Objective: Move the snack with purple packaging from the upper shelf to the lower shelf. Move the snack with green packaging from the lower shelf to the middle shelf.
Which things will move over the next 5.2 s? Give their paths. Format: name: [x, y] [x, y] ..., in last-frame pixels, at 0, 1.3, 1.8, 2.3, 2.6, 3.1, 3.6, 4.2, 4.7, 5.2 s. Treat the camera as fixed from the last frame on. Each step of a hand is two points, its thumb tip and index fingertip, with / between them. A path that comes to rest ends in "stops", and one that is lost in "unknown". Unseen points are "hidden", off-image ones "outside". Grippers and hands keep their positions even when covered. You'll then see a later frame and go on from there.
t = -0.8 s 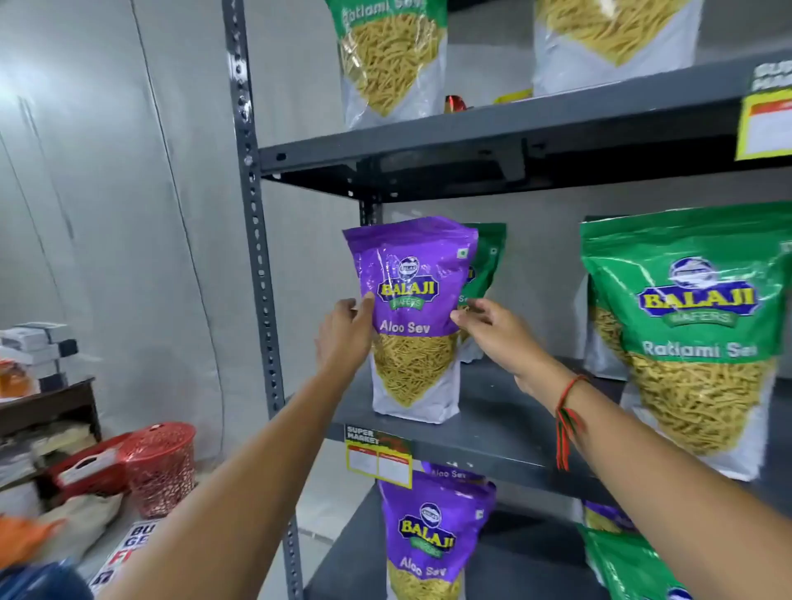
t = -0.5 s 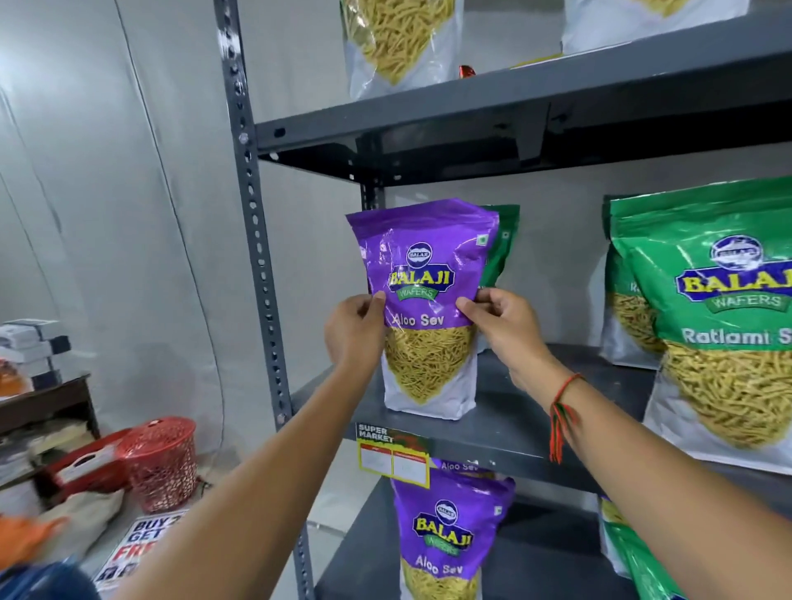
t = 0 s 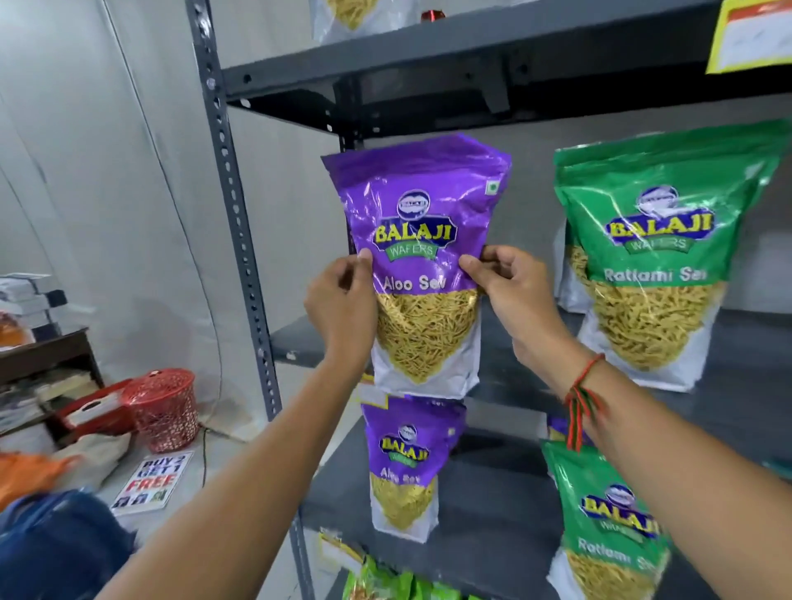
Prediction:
purple Balaji Aloo Sev pouch: [421, 268] [483, 499] [494, 487] stops
green Balaji Ratlami Sev pouch: [609, 534] [609, 534] [609, 534] [617, 535] [644, 569] [575, 452] [424, 255] [420, 269] [416, 267] [394, 260]
left hand: [362, 246]/[371, 257] [448, 487]/[451, 515] [550, 527]/[542, 517] [571, 521]/[570, 533] [591, 551]/[588, 564] [504, 439]/[517, 452] [367, 240]/[372, 246] [384, 266]/[375, 261] [399, 337]/[384, 305] [380, 323]/[369, 297]
right hand: [458, 259]/[460, 262] [520, 499]/[515, 497] [652, 507]/[652, 485] [674, 550]/[665, 547] [710, 593]/[705, 590] [658, 471]/[655, 470] [481, 252]/[480, 254] [455, 275]/[460, 264] [415, 344]/[435, 303] [396, 330]/[412, 290]

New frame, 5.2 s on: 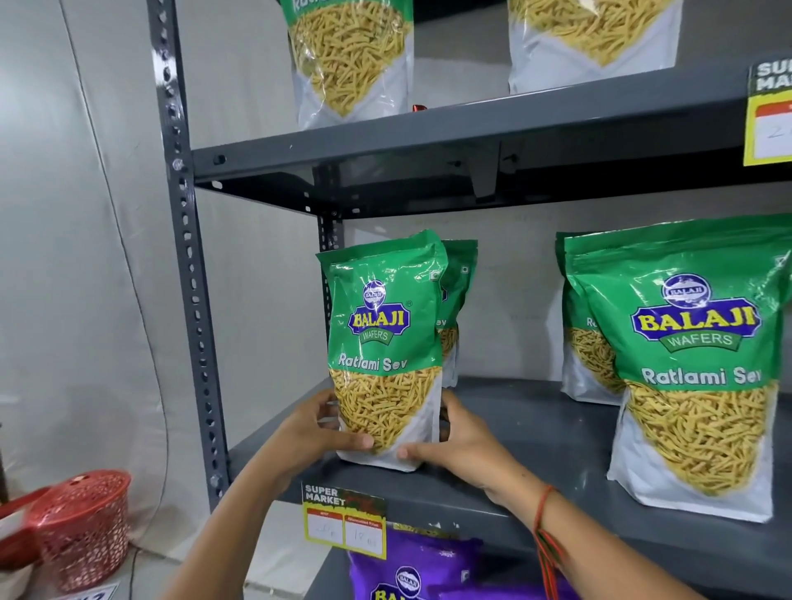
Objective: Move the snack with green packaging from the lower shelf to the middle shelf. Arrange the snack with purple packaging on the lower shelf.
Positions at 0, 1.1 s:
purple Balaji Aloo Sev pouch: [507, 593] outside
green Balaji Ratlami Sev pouch: [384, 353] [359, 334]
left hand: [377, 447]/[359, 404] outside
right hand: [397, 453]/[412, 395] outside

